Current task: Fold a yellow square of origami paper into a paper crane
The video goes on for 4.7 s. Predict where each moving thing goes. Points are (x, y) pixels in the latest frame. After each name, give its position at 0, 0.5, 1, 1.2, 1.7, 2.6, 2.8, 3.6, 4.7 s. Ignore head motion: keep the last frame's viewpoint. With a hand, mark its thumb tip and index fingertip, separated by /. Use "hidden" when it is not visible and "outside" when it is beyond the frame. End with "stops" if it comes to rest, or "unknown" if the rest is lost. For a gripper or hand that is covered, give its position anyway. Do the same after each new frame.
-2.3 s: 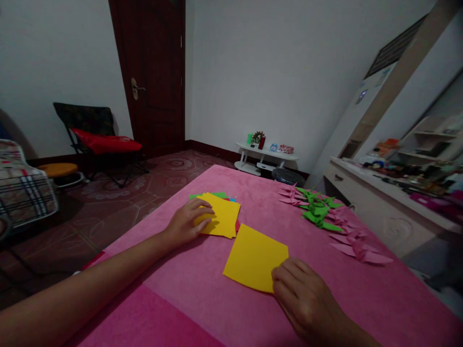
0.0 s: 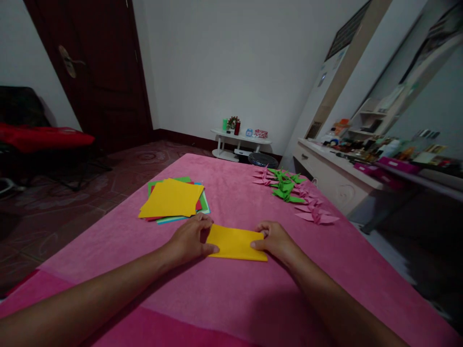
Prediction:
yellow origami sheet: (236, 243) (233, 209) (235, 213) (234, 213) (230, 208) (236, 209) stops
left hand: (218, 249)/(213, 237) (223, 204)/(223, 203) (221, 207)/(217, 217) (219, 206)/(218, 213) (215, 203)/(214, 210) (217, 204)/(217, 208) (217, 204)/(216, 210) stops
right hand: (250, 244)/(253, 235) (252, 202)/(249, 206) (253, 208)/(253, 213) (252, 209)/(253, 209) (251, 209)/(252, 211) (257, 207)/(261, 201) (257, 207)/(258, 203) stops

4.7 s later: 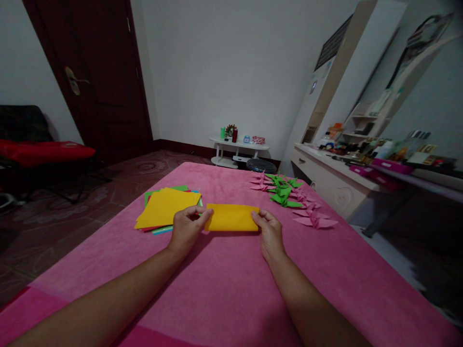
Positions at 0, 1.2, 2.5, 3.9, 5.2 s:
yellow origami sheet: (232, 218) (236, 240) (243, 237) (237, 241) (235, 239)
stack of colored paper: (169, 208) (169, 208) (169, 208) (169, 208) (170, 198)
left hand: (211, 211)/(209, 217) (219, 238)/(236, 230) (231, 252)/(241, 241) (232, 248)/(236, 233) (192, 228)/(208, 208)
right hand: (254, 213)/(253, 210) (254, 230)/(256, 223) (189, 292)/(220, 236) (253, 230)/(261, 216) (254, 232)/(258, 221)

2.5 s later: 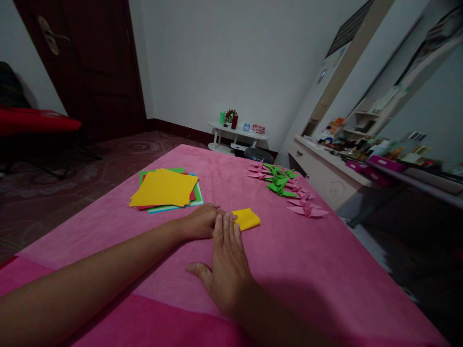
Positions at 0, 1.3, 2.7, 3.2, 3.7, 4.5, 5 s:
yellow origami sheet: (240, 221) (233, 224) (231, 223) (232, 223) (233, 214) (227, 179) (234, 186)
stack of colored paper: (166, 189) (166, 189) (168, 178) stops
left hand: (226, 234)/(237, 225) (228, 229)/(233, 216) (189, 210)/(205, 191) (212, 262)/(228, 237) (209, 223)/(209, 229) (224, 192)/(222, 196) (230, 198)/(229, 206)
right hand: (185, 268)/(218, 218) (248, 215)/(258, 203) (249, 217)/(254, 207) (249, 217)/(254, 209) (247, 207)/(255, 210) (238, 195)/(238, 194) (230, 198)/(231, 204)

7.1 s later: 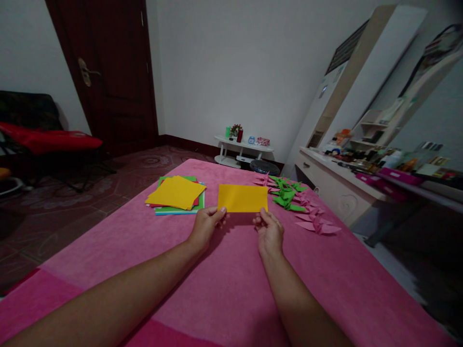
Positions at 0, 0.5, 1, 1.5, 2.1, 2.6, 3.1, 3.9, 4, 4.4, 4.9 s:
yellow origami sheet: (242, 199) (234, 192) (248, 216) (233, 217) (230, 218) (235, 214) (234, 219) stops
left hand: (227, 207)/(229, 217) (219, 201)/(224, 205) (228, 222)/(239, 219) (229, 213)/(225, 201) (221, 241)/(225, 234) (227, 222)/(222, 228) (229, 214)/(224, 223) (226, 212)/(225, 217) (225, 212)/(225, 216) (225, 213)/(224, 219) (226, 212)/(223, 220)
right hand: (262, 209)/(262, 214) (269, 206)/(259, 211) (252, 210)/(252, 206) (248, 210)/(248, 200) (235, 231)/(229, 230) (237, 216)/(238, 213) (237, 218)/(239, 218) (244, 214)/(245, 218) stops

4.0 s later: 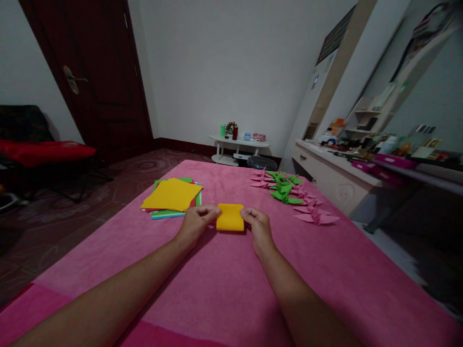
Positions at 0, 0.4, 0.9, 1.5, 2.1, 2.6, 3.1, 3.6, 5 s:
yellow origami sheet: (230, 217) (231, 218) (231, 217) (229, 218) (229, 221) (238, 238) stops
left hand: (221, 211)/(221, 215) (221, 212)/(220, 218) (222, 211)/(219, 219) (219, 210)/(216, 218) (218, 211)/(213, 214) (225, 238)/(231, 234) (228, 240)/(242, 244) (244, 252)/(249, 242) (238, 258)/(247, 228)
right hand: (241, 211)/(241, 214) (242, 211)/(243, 214) (242, 210)/(243, 213) (241, 211)/(242, 214) (240, 211)/(244, 213) (239, 224)/(236, 217) (240, 224)/(235, 219) (245, 219)/(242, 216) (242, 230)/(249, 234)

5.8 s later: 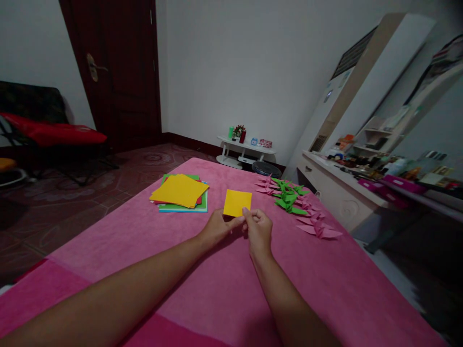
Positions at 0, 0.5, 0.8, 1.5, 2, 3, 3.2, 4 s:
yellow origami sheet: (237, 203) (240, 203) (245, 205) (245, 207) (245, 210) (238, 204) (234, 205) (240, 210)
left hand: (245, 217)/(243, 221) (240, 215)/(238, 219) (236, 211)/(231, 223) (242, 217)/(238, 227) (243, 220)/(242, 232) (240, 220)/(239, 223) (238, 221)/(236, 226) (223, 200)/(223, 203)
right hand: (245, 208)/(247, 218) (245, 211)/(243, 219) (249, 211)/(248, 220) (249, 212)/(249, 220) (240, 222)/(241, 228) (244, 214)/(244, 226) (239, 215)/(241, 228) (248, 219)/(252, 228)

